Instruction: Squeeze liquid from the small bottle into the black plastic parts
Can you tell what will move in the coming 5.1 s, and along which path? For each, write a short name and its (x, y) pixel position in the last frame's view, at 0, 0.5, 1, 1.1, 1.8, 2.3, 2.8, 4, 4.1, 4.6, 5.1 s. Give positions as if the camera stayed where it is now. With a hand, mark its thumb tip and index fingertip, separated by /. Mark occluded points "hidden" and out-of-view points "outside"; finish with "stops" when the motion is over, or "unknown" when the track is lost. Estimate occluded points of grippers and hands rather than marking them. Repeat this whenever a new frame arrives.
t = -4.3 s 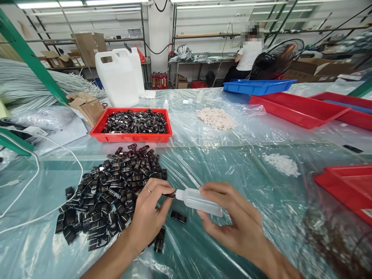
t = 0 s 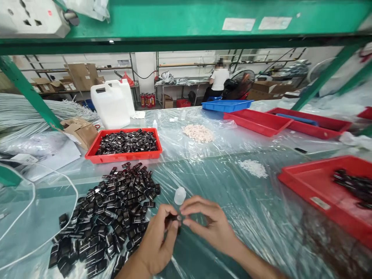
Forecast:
black plastic part: (173, 218) hidden hidden hidden (172, 215) (172, 220) (173, 227) hidden hidden hidden hidden
black plastic part: hidden hidden hidden hidden hidden hidden hidden hidden hidden (157, 189) (156, 203)
small white insert: hidden hidden hidden hidden (181, 216) (180, 219) (181, 226) hidden hidden hidden hidden

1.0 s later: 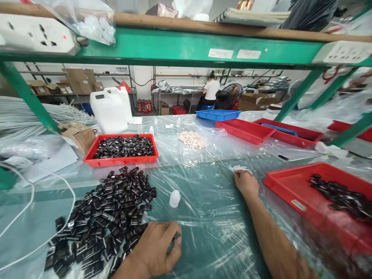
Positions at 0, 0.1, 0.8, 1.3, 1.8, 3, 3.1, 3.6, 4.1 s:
black plastic part: hidden hidden (167, 215) (168, 219) (168, 226) hidden hidden hidden hidden
black plastic part: hidden hidden hidden hidden hidden hidden hidden (154, 192) (152, 206)
small white insert: hidden hidden (176, 216) (175, 218) (176, 224) hidden hidden hidden hidden
left hand: (180, 240)/(180, 241) (179, 242)/(179, 238) (172, 218)/(172, 213) (175, 222)/(174, 221) (175, 225)/(174, 226) unknown
right hand: (230, 170)/(234, 171) (230, 167)/(233, 171) (175, 215)/(175, 221) (175, 221)/(177, 224) (175, 225)/(178, 223) (192, 178)/(193, 186) (190, 179)/(191, 184) (175, 205)/(173, 196) (180, 201)/(177, 194)

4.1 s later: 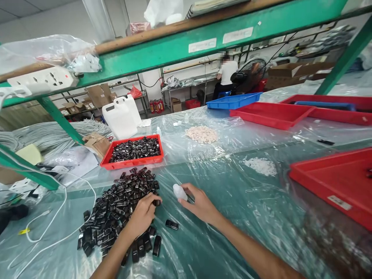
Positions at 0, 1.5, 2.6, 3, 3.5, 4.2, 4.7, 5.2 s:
small translucent squeeze bottle: (180, 192) (175, 217) (179, 225) (179, 220) (183, 205) (176, 214) (181, 224) (180, 223)
black plastic part: (156, 202) (158, 215) (161, 217) (163, 219) (153, 214) (154, 216) (156, 219) (159, 220)
left hand: (153, 204)/(162, 202) (155, 217)/(159, 211) (159, 222)/(162, 216) (159, 224)/(162, 220) (149, 221)/(159, 211) (154, 214)/(155, 212) (156, 219)/(156, 216) (158, 221)/(159, 218)
right hand: (181, 198)/(179, 191) (180, 226)/(171, 211) (189, 246)/(174, 220) (185, 230)/(172, 210) (183, 204)/(182, 201) (178, 217)/(173, 207) (185, 236)/(173, 213) (185, 235)/(170, 212)

